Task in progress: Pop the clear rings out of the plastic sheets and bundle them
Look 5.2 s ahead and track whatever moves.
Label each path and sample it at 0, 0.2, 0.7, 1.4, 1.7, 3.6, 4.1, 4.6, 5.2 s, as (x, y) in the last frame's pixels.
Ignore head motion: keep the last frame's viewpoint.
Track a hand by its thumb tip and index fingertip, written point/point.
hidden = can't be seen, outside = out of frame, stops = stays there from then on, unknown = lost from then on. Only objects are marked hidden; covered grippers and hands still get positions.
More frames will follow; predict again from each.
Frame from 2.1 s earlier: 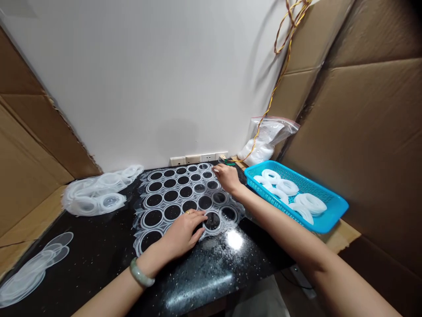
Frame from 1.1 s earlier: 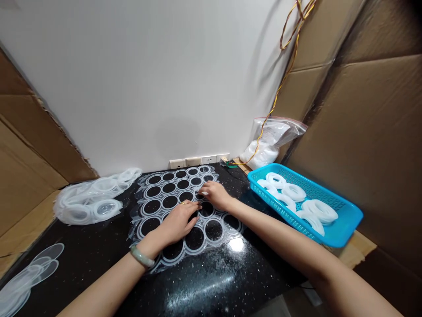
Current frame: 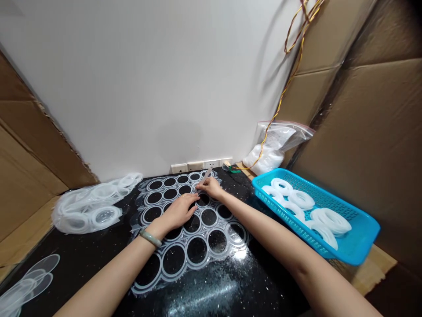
slim metal tweezers: (206, 176) (203, 181) (217, 160) (205, 175) (205, 173) (202, 173) (222, 158) (201, 178) (210, 180)
thin clear plastic discs: hidden hidden hidden hidden hidden (198, 176) (211, 167) (169, 194) (2, 297)
left hand: (197, 206)/(202, 199) (197, 206)/(201, 199) (197, 207)/(202, 200) (196, 188)/(196, 189) (195, 186)/(196, 188) (194, 188)/(195, 179) (194, 190)/(195, 180) (172, 197)/(171, 195) (15, 286)/(13, 285)
right hand: (196, 187)/(196, 188) (196, 189)/(196, 190) (214, 159)/(212, 162) (198, 183)/(199, 185) (198, 185)/(197, 185) (198, 175)/(198, 177) (211, 162)/(211, 167) (192, 185)/(193, 187) (199, 191)/(201, 191)

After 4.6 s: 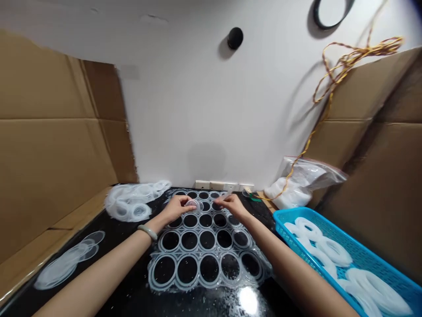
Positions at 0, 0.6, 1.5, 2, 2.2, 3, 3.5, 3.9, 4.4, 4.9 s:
slim metal tweezers: (224, 197) (231, 202) (224, 188) (224, 188) (224, 188) (220, 192) (234, 179) (248, 184) (271, 247) (274, 256)
thin clear plastic discs: (194, 205) (73, 250) hidden hidden hidden hidden hidden hidden hidden hidden
left hand: (196, 208)/(195, 207) (83, 245)/(79, 244) (215, 206)/(219, 202) (213, 208)/(219, 203) (213, 208)/(219, 203) (213, 208)/(218, 204) (212, 208)/(218, 204) (212, 207)/(218, 204) (244, 281)/(258, 285) (240, 298)/(262, 294)
right hand: (216, 202)/(215, 204) (219, 210)/(221, 210) (216, 192)/(216, 193) (217, 194)/(216, 195) (217, 194)/(216, 196) (216, 193)/(215, 196) (235, 181)/(232, 180) (242, 188)/(240, 191) (258, 254)/(254, 256) (257, 266)/(253, 268)

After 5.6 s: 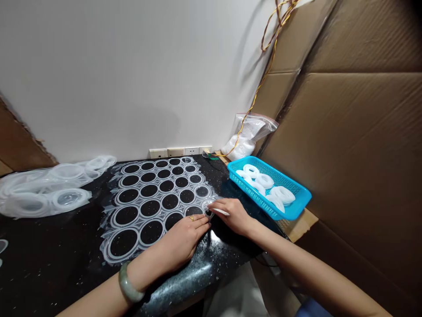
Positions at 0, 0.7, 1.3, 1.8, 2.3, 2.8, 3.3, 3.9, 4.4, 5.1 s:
slim metal tweezers: (219, 210) (215, 179) (213, 181) (203, 192) (202, 164) (205, 172) (212, 186) (212, 195) (213, 168) (205, 170)
thin clear plastic discs: hidden hidden hidden (203, 202) (200, 182) (197, 180) (200, 180) (177, 181) (187, 180) hidden
left hand: (201, 235)/(217, 226) (201, 218)/(210, 212) (201, 217)/(210, 208) (202, 218)/(210, 211) (198, 223)/(209, 211) (196, 194)/(199, 181) (201, 180)/(196, 184) (179, 181)/(176, 183) (187, 181)/(185, 182) (191, 197)/(198, 191)
right hand: (212, 209)/(208, 210) (203, 189)/(202, 192) (202, 191)/(201, 194) (202, 194)/(201, 198) (203, 165)/(202, 167) (201, 178)/(200, 180) (208, 190)/(205, 193) (208, 194)/(204, 196) (199, 176)/(194, 178) (194, 179)/(193, 184)

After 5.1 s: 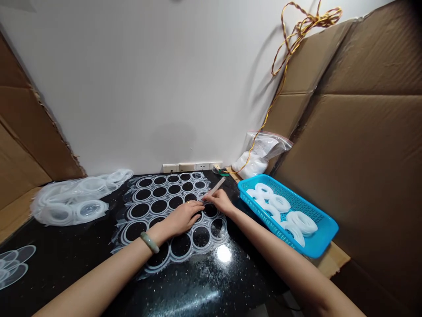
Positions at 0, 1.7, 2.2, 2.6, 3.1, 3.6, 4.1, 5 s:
slim metal tweezers: (215, 188) (212, 185) (215, 185) (213, 188) (213, 189) (204, 197) (217, 175) (217, 172)
left hand: (200, 216)/(208, 210) (194, 207)/(194, 203) unknown
right hand: (204, 197)/(203, 202) (196, 200)/(195, 204) (206, 196)/(205, 196) (203, 198)/(203, 198) (204, 198)/(202, 199) (203, 196)/(200, 199) (214, 178)/(212, 180) (212, 174)/(210, 174)

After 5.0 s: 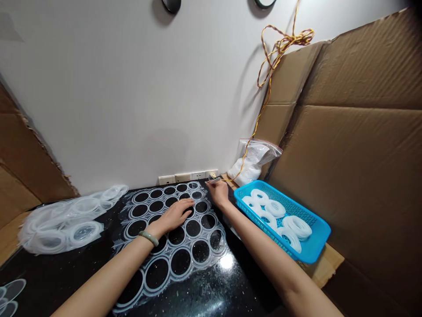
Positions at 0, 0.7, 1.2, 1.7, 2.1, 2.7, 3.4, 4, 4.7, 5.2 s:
slim metal tweezers: (213, 181) (212, 187) (211, 184) (206, 189) (201, 194) (202, 192) (206, 189) (205, 191) (201, 181) (201, 181)
left hand: (191, 211)/(197, 205) (192, 213)/(198, 205) (193, 212)/(200, 205) (193, 213)/(200, 205) (193, 212)/(199, 206) (193, 213)/(199, 205) (192, 214)/(199, 205) (192, 212)/(200, 206) (190, 199)/(194, 193) (189, 199)/(194, 193)
right hand: (208, 183)/(206, 184) (202, 193)/(201, 193) (202, 187)/(200, 187) (196, 196)/(196, 196) (195, 198)/(194, 198) (196, 197)/(194, 197) (196, 196)/(196, 197) (196, 197)/(195, 197) (192, 186)/(192, 187) (192, 187)/(191, 187)

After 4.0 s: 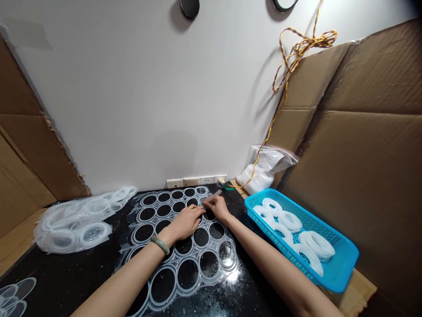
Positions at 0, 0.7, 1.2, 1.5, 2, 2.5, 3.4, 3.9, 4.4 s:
slim metal tweezers: (213, 196) (209, 186) (209, 186) (210, 185) (205, 189) (211, 186) (229, 218) (222, 215) (224, 216)
thin clear plastic discs: hidden hidden hidden hidden (200, 195) (178, 207) outside hidden hidden
left hand: (200, 219)/(208, 212) (197, 204)/(202, 198) (197, 204)/(202, 198) (197, 205)/(202, 198) (197, 204)/(202, 198) (182, 212)/(186, 205) outside unknown
right hand: (204, 202)/(203, 203) (200, 190)/(199, 192) (200, 191)/(199, 191) (200, 191)/(199, 192) (200, 191)/(199, 191) (202, 187)/(201, 190) (212, 225)/(211, 227) (209, 223)/(208, 226) (210, 221)/(208, 221)

